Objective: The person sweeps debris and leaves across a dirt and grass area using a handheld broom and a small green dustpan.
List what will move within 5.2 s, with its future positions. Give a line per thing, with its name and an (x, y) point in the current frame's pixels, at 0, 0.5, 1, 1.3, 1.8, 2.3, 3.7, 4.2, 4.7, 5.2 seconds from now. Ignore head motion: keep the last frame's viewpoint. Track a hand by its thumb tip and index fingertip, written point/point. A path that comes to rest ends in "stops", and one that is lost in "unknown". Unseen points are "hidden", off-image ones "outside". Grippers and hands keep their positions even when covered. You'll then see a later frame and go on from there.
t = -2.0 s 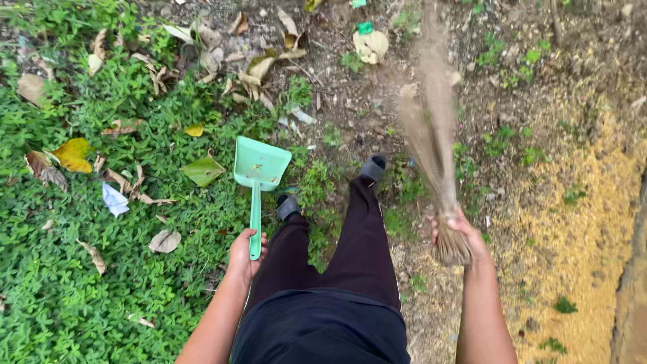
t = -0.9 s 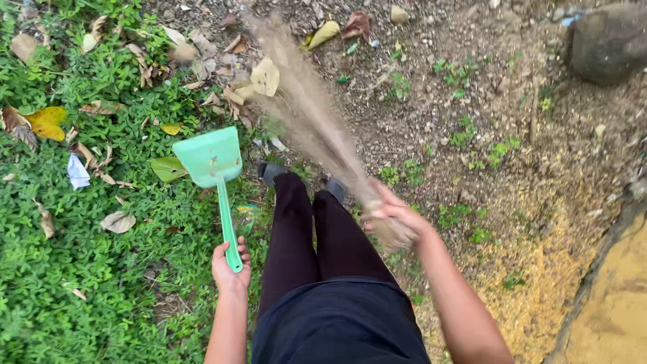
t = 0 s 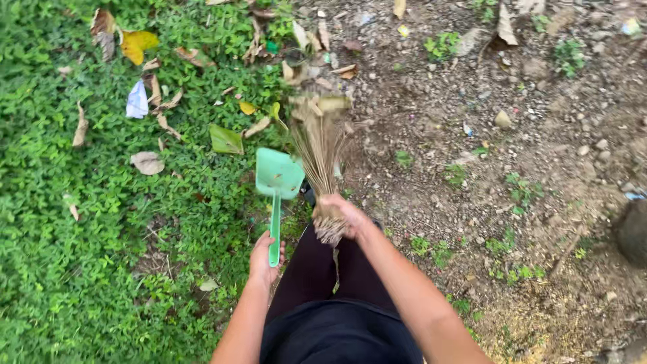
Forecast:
green plastic dustpan: (277, 192) (268, 177) (286, 163) (317, 130) (316, 68) (289, 94) outside outside outside (241, 25)
brown stick broom: (322, 167) (316, 129) (533, 100) (479, 67) (611, 21) (445, 22) outside outside outside outside
left hand: (271, 236)/(267, 227) (275, 228)/(272, 219) (284, 215)/(281, 201) (320, 184)/(312, 172) (325, 139)/(315, 128) (292, 141)/(287, 135) (299, 25)/(296, 25) outside (297, 5)/(293, 8) (297, 59)/(289, 61)
right hand: (329, 194)/(323, 200) (317, 155)/(311, 158) (520, 175)/(524, 150) (497, 110)/(491, 99) (581, 54)/(584, 59) (409, 74)/(402, 81) outside outside outside outside

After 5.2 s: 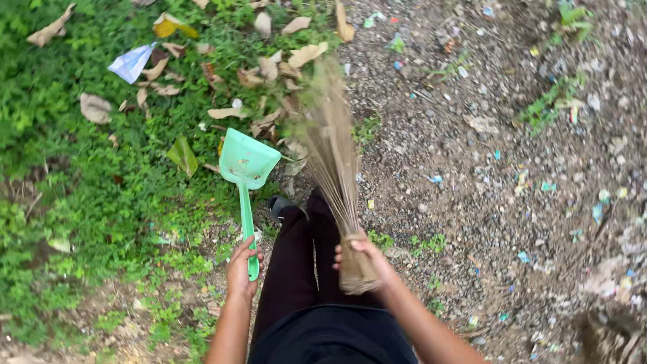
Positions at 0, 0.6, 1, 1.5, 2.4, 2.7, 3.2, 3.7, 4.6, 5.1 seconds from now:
green plastic dustpan: (243, 182) (187, 232) (153, 270) (186, 266) (190, 272) (182, 265) (170, 259) (170, 248) (98, 163) (29, 111)
brown stick broom: (336, 182) (253, 206) (239, 175) (230, 185) (203, 187) (199, 239) (156, 234) (137, 209) (160, 89) (136, 75)
large green leaf: (182, 156) (182, 156) (182, 156) (182, 156) (182, 156) (182, 156) (182, 156) (150, 86) outside outside
left hand: (254, 251)/(252, 235) (210, 291)/(205, 281) (193, 314)/(194, 305) (193, 312)/(193, 301) (206, 316)/(203, 306) (205, 309)/(204, 299) (202, 289)/(199, 281) (201, 265)/(207, 263) (142, 199)/(146, 198) (69, 180)/(78, 181)
right hand: (354, 244)/(347, 229) (285, 257)/(294, 229) (273, 255)/(285, 208) (260, 263)/(268, 212) (233, 245)/(242, 207) (219, 257)/(234, 241) (190, 248)/(201, 234) (169, 229)/(180, 209) (200, 165)/(202, 120) (155, 171)/(172, 123)

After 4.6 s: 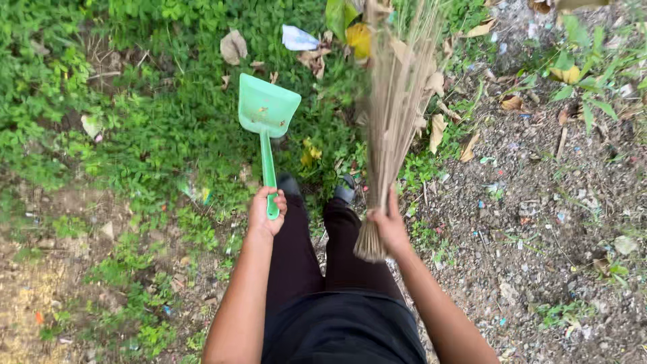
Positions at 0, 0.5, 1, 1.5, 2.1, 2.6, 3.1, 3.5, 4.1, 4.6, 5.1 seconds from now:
green plastic dustpan: (265, 130) (257, 54) outside outside outside outside outside outside outside outside outside
brown stick broom: (389, 136) (380, 112) (310, 39) (234, 46) (309, 10) outside outside outside outside outside (420, 30)
white folded paper: (299, 39) (299, 39) outside hidden hidden outside stops
large yellow leaf: (359, 39) (359, 39) (359, 39) (359, 39) (359, 39) (359, 39) (359, 39) (359, 39) (359, 39) (386, 24) hidden
large green leaf: (340, 15) (340, 15) (340, 15) (340, 15) (340, 15) (340, 15) (340, 15) (340, 15) outside hidden hidden
round pale brown leaf: (234, 47) (234, 47) (234, 47) (254, 8) hidden hidden hidden hidden hidden hidden hidden
left hand: (274, 185)/(274, 184) (234, 127)/(239, 132) (138, 53)/(144, 57) (123, 46)/(127, 50) (119, 57)/(126, 62) (172, 54)/(175, 58) (222, 35)/(228, 41) (230, 4)/(234, 11) outside outside outside
right hand: (369, 213)/(397, 181) (329, 187)/(371, 163) (289, 81)/(300, 73) (215, 90)/(237, 73) (266, 70)/(299, 52) outside outside outside/(359, 3) outside (419, 10)/(412, 27) (423, 60)/(408, 75)

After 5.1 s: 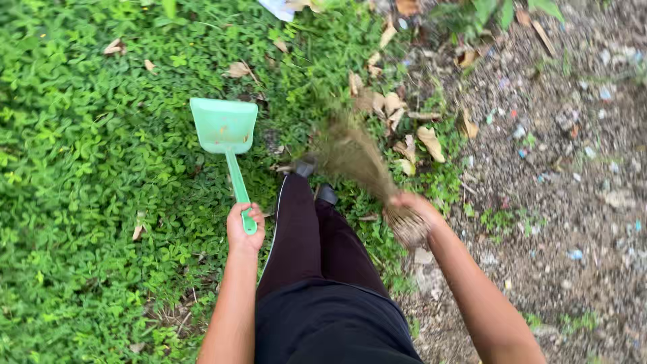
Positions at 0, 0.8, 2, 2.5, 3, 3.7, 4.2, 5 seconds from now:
green plastic dustpan: (229, 150) (344, 112) (354, 121) (353, 110) (353, 104) (343, 100) (321, 108) (313, 106)
brown stick broom: (366, 170) (398, 319) (416, 298) (440, 213) (460, 152) (414, 119) (423, 128) (384, 169)
left hand: (245, 206)/(248, 207) (311, 153)/(311, 156) (325, 139)/(324, 142) (318, 137)/(316, 139) (322, 138)/(317, 139) (299, 145)/(295, 147) (271, 154)/(270, 158) (270, 146)/(270, 151)
right hand: (393, 203)/(387, 201) (399, 312)/(392, 309) (369, 326)/(375, 311) (406, 299)/(411, 267) (440, 207)/(435, 189) (404, 179)/(392, 161) (403, 182)/(388, 175) (383, 213)/(374, 206)

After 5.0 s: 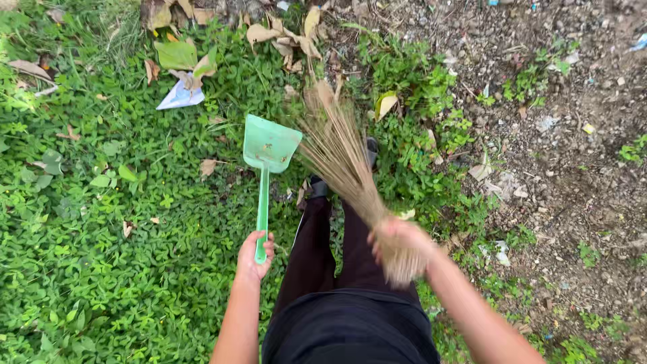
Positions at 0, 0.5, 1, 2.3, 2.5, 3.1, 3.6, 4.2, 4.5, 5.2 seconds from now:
green plastic dustpan: (265, 167) (256, 173) (248, 162) (239, 9) outside outside outside outside outside (162, 74)
brown stick broom: (354, 182) (360, 132) (314, 100) outside outside outside outside outside outside outside
left hand: (263, 229)/(267, 230) (264, 233)/(268, 236) (265, 217)/(272, 220) (278, 90)/(288, 94) (278, 64)/(285, 68) (249, 15)/(257, 21) outside outside outside (229, 82)/(233, 85)
right hand: (382, 227)/(375, 214) (364, 170)/(367, 161) (299, 120)/(293, 128) outside outside outside outside outside outside outside

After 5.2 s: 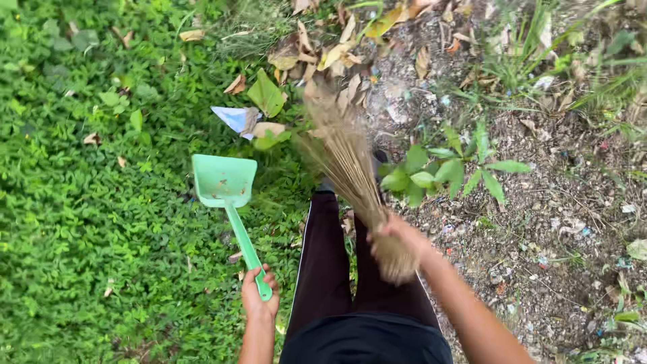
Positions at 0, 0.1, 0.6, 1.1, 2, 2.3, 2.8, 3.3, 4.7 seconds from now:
green plastic dustpan: (228, 203) (234, 216) (247, 207) (233, 202) (253, 174) (255, 174) (258, 164) (256, 156) (334, 82)
brown stick broom: (354, 182) (358, 167) (231, 179) (226, 192) (317, 85) (348, 126) (314, 109) (348, 117) (455, 74)
white folded paper: (235, 119) (235, 119) (235, 119) (239, 111) (274, 29) stops
large green leaf: (266, 93) (266, 93) (266, 93) (305, 55) hidden hidden hidden hidden hidden
left hand: (256, 270)/(257, 268) (258, 271)/(260, 270) (264, 258)/(267, 258) (262, 258)/(264, 258) (280, 233)/(282, 233) (284, 227)/(288, 227) (290, 215)/(293, 215) (288, 202)/(292, 204) (327, 133)/(328, 135)
right hand: (380, 235)/(379, 208) (377, 191)/(375, 182) (260, 211)/(266, 195) (246, 230)/(254, 203) (310, 168)/(331, 131) (374, 133)/(371, 141) (330, 130)/(333, 126) (368, 128)/(368, 129) (471, 96)/(460, 97)

